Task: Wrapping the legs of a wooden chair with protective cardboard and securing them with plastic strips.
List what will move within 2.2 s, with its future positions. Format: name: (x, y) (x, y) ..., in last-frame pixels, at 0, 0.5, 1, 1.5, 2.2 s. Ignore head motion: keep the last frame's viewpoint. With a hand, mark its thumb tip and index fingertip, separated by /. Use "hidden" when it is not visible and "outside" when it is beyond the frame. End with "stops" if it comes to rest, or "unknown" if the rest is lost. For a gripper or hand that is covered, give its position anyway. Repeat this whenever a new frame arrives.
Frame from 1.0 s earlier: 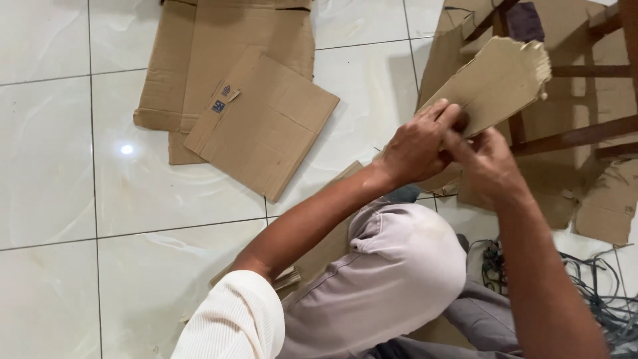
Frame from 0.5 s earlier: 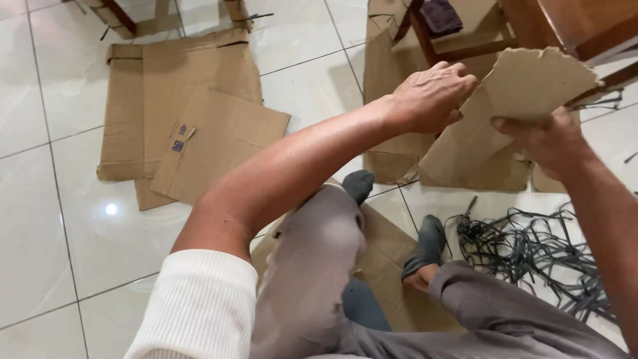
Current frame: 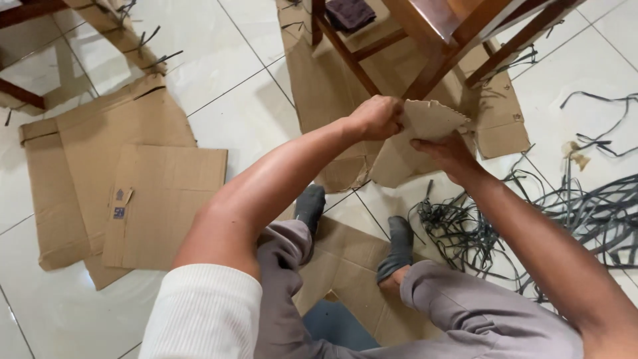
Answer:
long torn cardboard strip: (421, 131) (421, 98) (428, 89) (426, 91) (447, 132)
left hand: (402, 128)/(400, 117) (411, 92)/(408, 82) (440, 97)/(430, 75) (447, 95)/(424, 81) (458, 142)/(439, 121)
right hand: (407, 143)/(415, 128) (426, 108)/(439, 109) (414, 111)/(433, 93) (421, 115)/(431, 99) (455, 131)/(449, 140)

